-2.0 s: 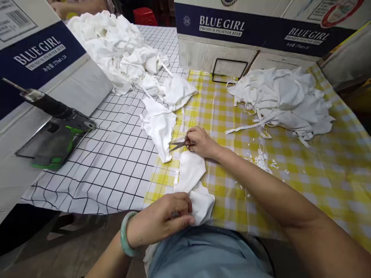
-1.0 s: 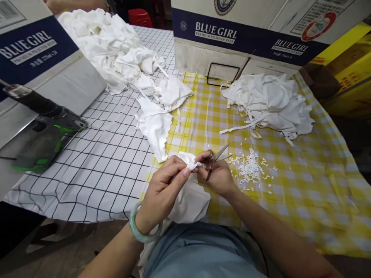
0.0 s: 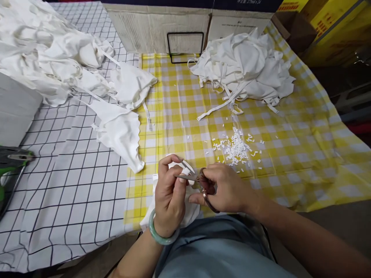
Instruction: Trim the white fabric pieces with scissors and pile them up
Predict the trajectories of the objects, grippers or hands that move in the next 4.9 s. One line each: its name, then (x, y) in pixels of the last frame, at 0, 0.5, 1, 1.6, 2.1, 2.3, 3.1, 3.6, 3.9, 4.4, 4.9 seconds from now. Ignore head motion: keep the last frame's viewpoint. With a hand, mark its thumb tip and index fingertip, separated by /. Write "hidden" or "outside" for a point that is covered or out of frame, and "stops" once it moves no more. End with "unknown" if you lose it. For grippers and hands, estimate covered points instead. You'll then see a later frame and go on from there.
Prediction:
metal scissors with copper handles: (197, 179) (196, 178) (205, 178) (191, 193) outside (272, 44) (188, 132) (156, 134) (191, 119) (183, 125) (194, 165)
white fabric piece with straps: (187, 207) (189, 206) (169, 185) (178, 187) (250, 19) hidden hidden hidden hidden hidden hidden
white fabric piece with straps: (121, 131) (121, 131) (121, 131) (121, 131) (121, 131) (121, 131) (173, 159) (177, 171) (176, 169) (181, 176) (184, 185)
left hand: (181, 176)/(192, 180) (184, 176)/(192, 180) (195, 174)/(203, 179) (174, 205)/(170, 182) (226, 71)/(223, 31) (169, 118)/(162, 107) (138, 139)/(140, 141) (132, 143)/(138, 141) (139, 157)/(143, 159) (153, 189)/(171, 194) (169, 168)/(180, 174)
right hand: (189, 200)/(210, 192) (189, 197)/(210, 192) (199, 195)/(218, 194) (188, 216)/(187, 191) (272, 16)/outside (247, 55)/(256, 61) (173, 145)/(182, 136) (153, 145)/(158, 143) (174, 147)/(183, 137) (170, 154)/(175, 142) (183, 185)/(200, 177)

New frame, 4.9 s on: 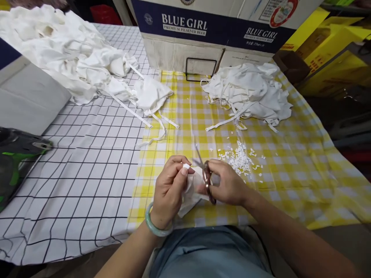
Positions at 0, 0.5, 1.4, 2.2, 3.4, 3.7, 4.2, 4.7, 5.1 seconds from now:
metal scissors with copper handles: (204, 170) (209, 181) (221, 178) (192, 168) (186, 146) (200, 170) (207, 180) (207, 180) (210, 178)
white fabric piece with straps: (191, 189) (201, 188) (187, 180) (156, 163) (158, 158) (163, 164) (167, 168) stops
left hand: (185, 168)/(194, 176) (199, 174)/(205, 182) (217, 171)/(225, 179) unknown
right hand: (194, 186)/(209, 182) (208, 194)/(224, 193) (221, 189)/(235, 194) (187, 170)/(177, 186) (163, 170)/(174, 161) (179, 194)/(190, 185) (203, 199)/(221, 192) (203, 198)/(221, 192) (206, 196)/(224, 193)

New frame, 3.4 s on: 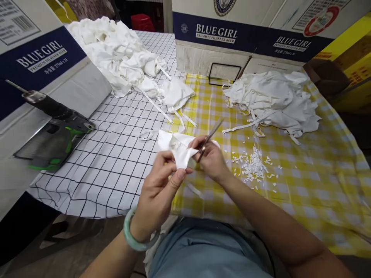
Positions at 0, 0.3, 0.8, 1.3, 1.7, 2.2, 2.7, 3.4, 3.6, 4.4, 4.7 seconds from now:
metal scissors with copper handles: (206, 141) (215, 165) (219, 176) (219, 177) (222, 176) (262, 181) (229, 184) (230, 183) (232, 183) (252, 99) (310, 72)
white fabric piece with straps: (180, 148) (183, 154) (185, 159) (185, 158) (186, 158) (195, 160) (192, 160) (195, 160) (196, 159) (224, 93) (287, 67)
left hand: (184, 170)/(192, 170) (191, 155)/(197, 167) (210, 163)/(211, 178) (213, 167)/(217, 180) (217, 166)/(221, 178) (234, 168)/(234, 182) (225, 171)/(229, 186) (230, 173)/(232, 186) (234, 174)/(234, 188) (231, 101)/(230, 95) (253, 106)/(250, 96)
right hand: (185, 157)/(193, 152) (195, 181)/(203, 178) (214, 193)/(232, 190) (214, 192)/(231, 190) (216, 190)/(234, 192) (242, 184)/(246, 188) (220, 197)/(235, 198) (223, 193)/(239, 199) (226, 191)/(239, 199) (234, 106)/(245, 103) (282, 85)/(294, 87)

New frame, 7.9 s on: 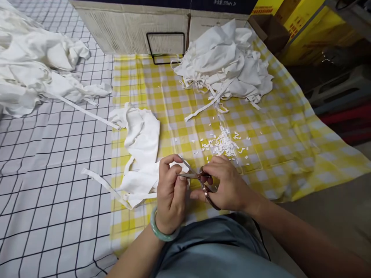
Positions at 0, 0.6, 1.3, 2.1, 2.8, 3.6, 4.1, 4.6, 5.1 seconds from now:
metal scissors with copper handles: (198, 176) (196, 175) (225, 166) (157, 173) (155, 163) (135, 167) (157, 166) (183, 180) (185, 179)
white fabric piece with straps: (144, 182) (151, 176) (183, 171) (135, 198) (128, 214) (82, 231) (111, 213) (119, 201) (131, 192)
left hand: (181, 173)/(190, 179) (185, 173)/(193, 178) (212, 161)/(217, 171) (126, 204)/(125, 212) (135, 206)/(144, 211) (94, 220)/(118, 221) (126, 206)/(143, 203) (161, 178)/(173, 186) (168, 177)/(179, 189)
right hand: (189, 196)/(208, 186) (192, 189)/(210, 186) (216, 173)/(230, 180) (160, 178)/(155, 175) (148, 180)/(144, 172) (123, 185)/(119, 183) (138, 194)/(149, 184) (175, 203)/(192, 188) (176, 200)/(196, 189)

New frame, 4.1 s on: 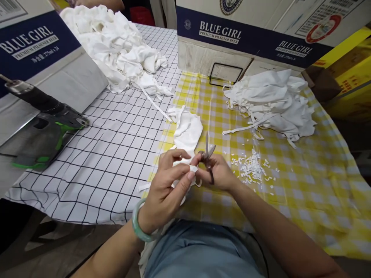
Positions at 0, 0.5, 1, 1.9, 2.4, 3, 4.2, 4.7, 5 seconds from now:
metal scissors with copper handles: (208, 158) (216, 178) (218, 178) (239, 185) (206, 176) (326, 86) (208, 150) (221, 158) (213, 160)
white fabric piece with straps: (187, 171) (182, 170) (187, 168) (208, 166) (196, 179) (304, 79) hidden hidden hidden
white fabric piece with straps: (188, 129) (188, 129) (188, 129) (188, 129) (188, 129) (190, 134) (185, 140) (190, 144) (187, 145)
left hand: (193, 172)/(201, 176) (209, 167)/(215, 177) (212, 169)/(218, 181) (240, 175)/(243, 186) (190, 188)/(188, 175) (201, 121)/(206, 114) (199, 148)/(205, 147) (196, 186)/(198, 189) (199, 179)/(201, 189)
right hand: (190, 172)/(196, 169) (207, 193)/(223, 188) (209, 191)/(225, 190) (231, 190)/(247, 203) (206, 189)/(209, 172) (293, 90)/(316, 87) (202, 156)/(208, 151) (206, 169)/(210, 165) (198, 175)/(202, 170)

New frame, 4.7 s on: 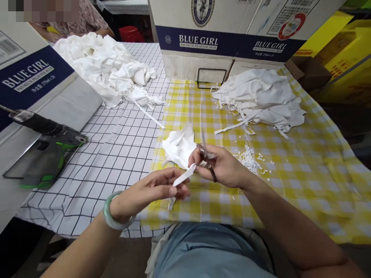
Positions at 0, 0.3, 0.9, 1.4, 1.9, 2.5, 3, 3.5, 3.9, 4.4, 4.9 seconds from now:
metal scissors with copper handles: (205, 157) (200, 160) (214, 175) (212, 179) (215, 178) (264, 161) (198, 142) (217, 124) (181, 140) (192, 145) (194, 144)
white fabric piece with straps: (180, 148) (178, 148) (181, 154) (182, 155) (183, 154) (193, 157) (156, 148) (186, 132) (187, 128) (184, 130) (183, 142)
left hand: (182, 186)/(186, 189) (185, 179)/(189, 188) (199, 168)/(204, 179) (202, 171)/(210, 180) (208, 171)/(215, 180) (226, 181)/(225, 198) (85, 45)/(113, 92) (166, 139)/(165, 135) (164, 154)/(162, 160) (157, 153)/(154, 159) (180, 177)/(187, 173)
right hand: (192, 169)/(196, 165) (187, 176)/(191, 170) (203, 192)/(216, 184) (204, 191)/(220, 188) (208, 189)/(226, 191) (245, 166)/(246, 166) (187, 153)/(193, 150) (205, 126)/(213, 125) (178, 148)/(183, 141) (184, 154)/(189, 150) (185, 157)/(190, 152)

